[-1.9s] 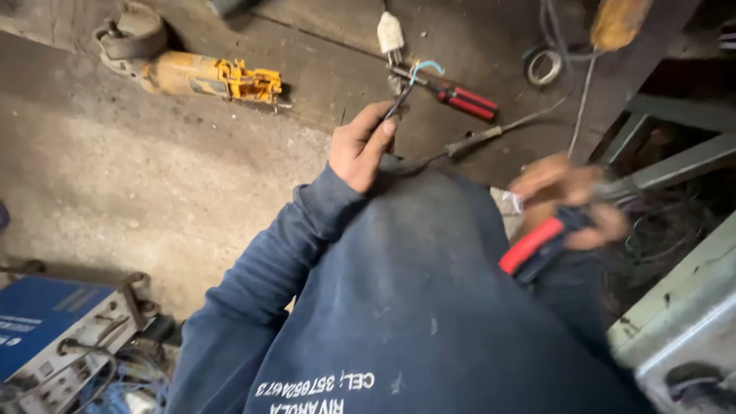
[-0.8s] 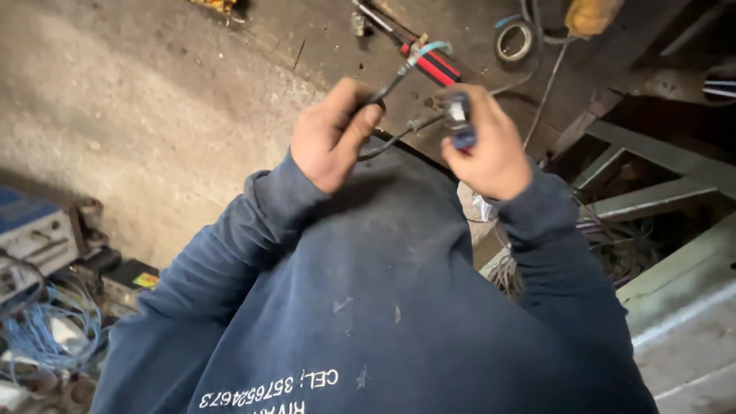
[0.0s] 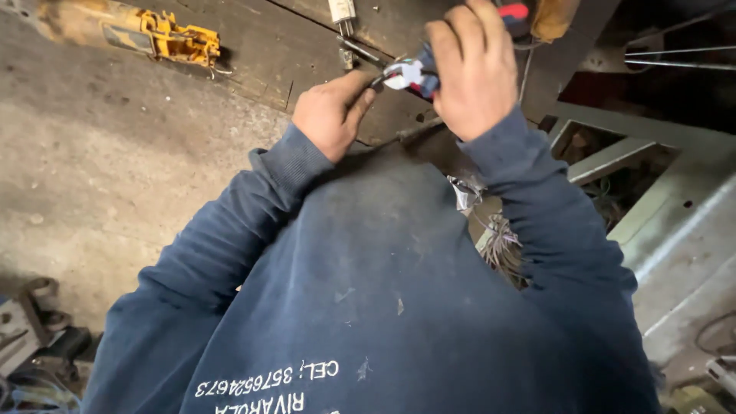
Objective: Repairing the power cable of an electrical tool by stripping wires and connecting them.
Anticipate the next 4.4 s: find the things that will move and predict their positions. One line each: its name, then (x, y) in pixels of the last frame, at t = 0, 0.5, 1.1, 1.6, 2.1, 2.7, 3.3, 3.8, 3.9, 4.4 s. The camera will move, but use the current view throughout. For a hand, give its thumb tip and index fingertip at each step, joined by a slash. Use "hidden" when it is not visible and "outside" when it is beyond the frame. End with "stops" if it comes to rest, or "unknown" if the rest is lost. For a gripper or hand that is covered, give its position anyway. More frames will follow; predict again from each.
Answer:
black power cable: (379, 80) (374, 105) (370, 110) (374, 94) (378, 96) (376, 102) (372, 88) (372, 101) (372, 101) (374, 107)
red and blue cutting pliers: (423, 72) (409, 88) (408, 88) (423, 82) (407, 82) (411, 85) (498, 62) (408, 84) stops
left hand: (370, 93)/(372, 79) (363, 111)/(382, 118) (361, 113)/(382, 119) (363, 106)/(382, 102) (368, 106)/(388, 97) (367, 109)/(388, 102) (365, 107)/(379, 97) (369, 113)/(383, 101) (370, 114)/(386, 103) (371, 118)/(391, 110)
right hand: (450, 67)/(440, 30) (435, 73)/(410, 31) (433, 96)/(426, 68) (463, 80)/(441, 37) (443, 65)/(424, 36) (451, 73)/(435, 63) (473, 93)/(469, 80) (445, 68)/(421, 46) (446, 66)/(416, 43) (439, 86)/(417, 56)

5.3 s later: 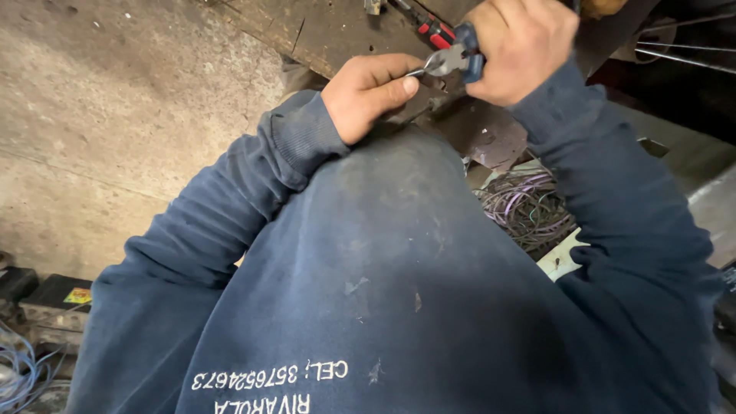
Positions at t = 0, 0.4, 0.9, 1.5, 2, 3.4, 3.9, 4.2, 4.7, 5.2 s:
black power cable: (415, 74) (417, 74) (431, 68) (422, 70) (362, 104) (417, 62) (433, 90) (408, 64) (444, 167) (496, 128)
red and blue cutting pliers: (463, 55) (512, 14) (474, 46) stops
left hand: (416, 88)/(434, 84) (409, 91)/(421, 92) (412, 76)/(418, 91) (405, 59)/(414, 64) outside/(332, 1) (423, 89)/(418, 5) (425, 89)/(421, 98) (398, 69)/(404, 94) (419, 138)/(414, 119) (433, 158)/(410, 180)
right hand: (476, 57)/(482, 32) (497, 31)/(502, 10) (463, 53)/(461, 46) (406, 125)/(426, 111) (398, 162)/(413, 146) (410, 85)/(426, 65) (433, 88)/(452, 68) (409, 137)/(414, 136) (483, 187)/(477, 179) (462, 210)/(448, 196)

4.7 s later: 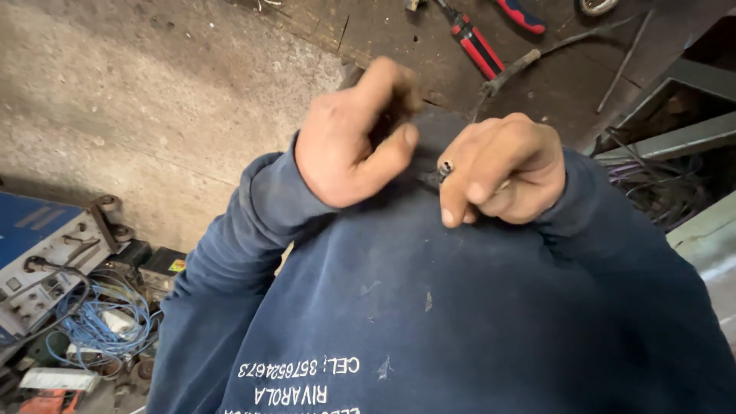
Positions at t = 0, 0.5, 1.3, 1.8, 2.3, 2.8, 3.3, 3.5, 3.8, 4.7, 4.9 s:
black power cable: (443, 171) (512, 119) (452, 165) (447, 177) (433, 169) (398, 181) (413, 123) (425, 106) (414, 115) (418, 89) (387, 56)
left hand: (411, 144)/(407, 122) (436, 160)/(419, 181) (429, 226)/(406, 222) (428, 233)/(395, 222) (417, 186)/(393, 189) (420, 193)/(417, 157) (400, 142)/(431, 171) (403, 120)/(411, 122) (417, 133)/(398, 124) (405, 101)/(407, 109) (376, 78)/(393, 86)
right hand: (486, 191)/(481, 182) (466, 216)/(454, 200) (462, 249)/(461, 242) (484, 216)/(476, 226) (480, 192)/(481, 160) (420, 171)/(424, 162) (408, 149)/(405, 127) (405, 121)/(416, 92) (426, 133)/(423, 92) (441, 77)/(440, 60) (407, 124)/(400, 115)

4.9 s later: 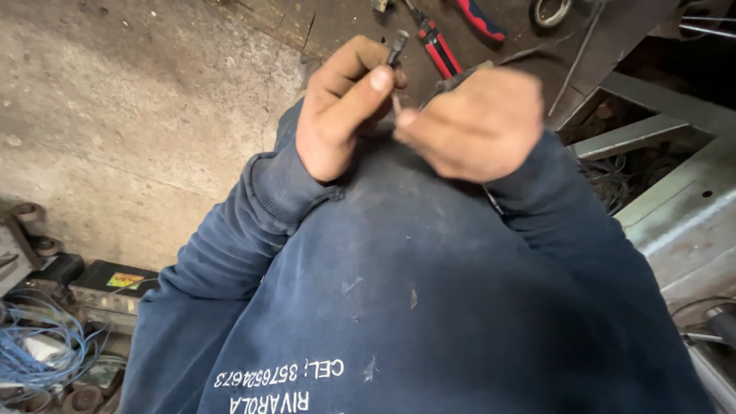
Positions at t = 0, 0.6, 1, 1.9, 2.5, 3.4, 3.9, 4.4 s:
black power cable: (396, 52) (382, 81) (388, 84) (423, 121) (412, 117) (416, 114) (360, 47) (413, 75)
red and blue cutting pliers: (478, 18) (544, 4) outside (440, 100) (443, 100) (441, 64) (551, 52) (476, 52)
left hand: (382, 73)/(395, 83) (399, 113)/(391, 112) (382, 123)/(401, 96) (417, 138)/(416, 138) (412, 130)/(422, 119) (417, 133)/(432, 143) (366, 65)/(379, 53) (409, 88)/(420, 66)

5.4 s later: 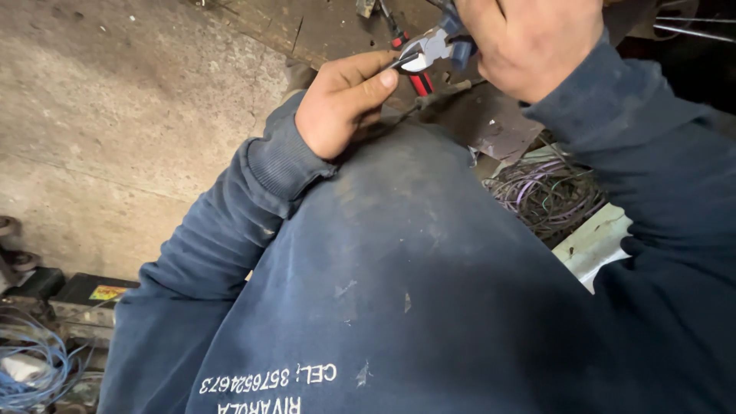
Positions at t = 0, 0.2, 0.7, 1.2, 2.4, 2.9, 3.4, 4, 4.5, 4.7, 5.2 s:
black power cable: (403, 62) (397, 63) (395, 64) (385, 57) (393, 74) (397, 74) (397, 71) (388, 69) (389, 75) (393, 83) (395, 76)
red and blue cutting pliers: (449, 41) (445, 40) (445, 40) (449, 35) (435, 51) (438, 49) (433, 49) (426, 49) (423, 56) (429, 61) outside
left hand: (392, 76)/(419, 64) (390, 75)/(417, 72) (385, 72)/(418, 75) (379, 76)/(410, 51) (382, 81)/(414, 71) (385, 83)/(415, 73) (381, 86)/(416, 71) (378, 85)/(410, 64) (379, 86)/(413, 78) (382, 90)/(414, 79) (375, 96)/(414, 85)
right hand: (504, 31)/(478, 3) (506, 12)/outside (498, 19)/outside (505, 35)/outside (482, 36)/outside (484, 37)/(455, 0) unknown

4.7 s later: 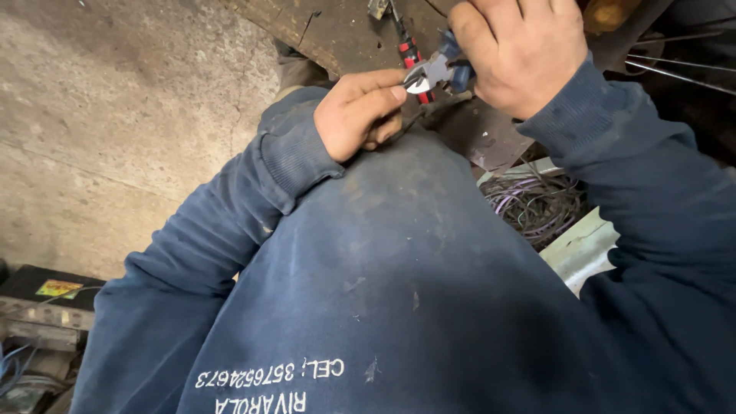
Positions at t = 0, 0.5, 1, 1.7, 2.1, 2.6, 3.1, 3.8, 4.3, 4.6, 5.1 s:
black power cable: (409, 84) (413, 77) (403, 89) (405, 90) (406, 93) (402, 81) (412, 81) (415, 86) (415, 87) (415, 90) (424, 92)
red and blue cutting pliers: (449, 66) (583, 10) (451, 74) (449, 74) (451, 74) (591, 15) (477, 63) (455, 72) (457, 73) (455, 78) (475, 51)
left hand: (399, 90)/(430, 82) (394, 95)/(430, 88) (403, 99)/(434, 82) (402, 101)/(432, 93) (400, 101)/(426, 106) (389, 98)/(429, 87) (397, 93)/(411, 108) (407, 92)/(418, 113) (404, 93)/(412, 118) (406, 95)/(411, 122) (404, 97)/(434, 109)
right hand: (490, 45)/(472, 18) (547, 37)/(565, 2) (496, 54)/(469, 13) (490, 53)/(473, 20) (485, 58)/(477, 39) (553, 47)/(572, 12) (508, 66)/(495, 19) (499, 52)/(470, 4) (508, 54)/(486, 12) (499, 60)/(484, 29) (484, 60)/(486, 38)

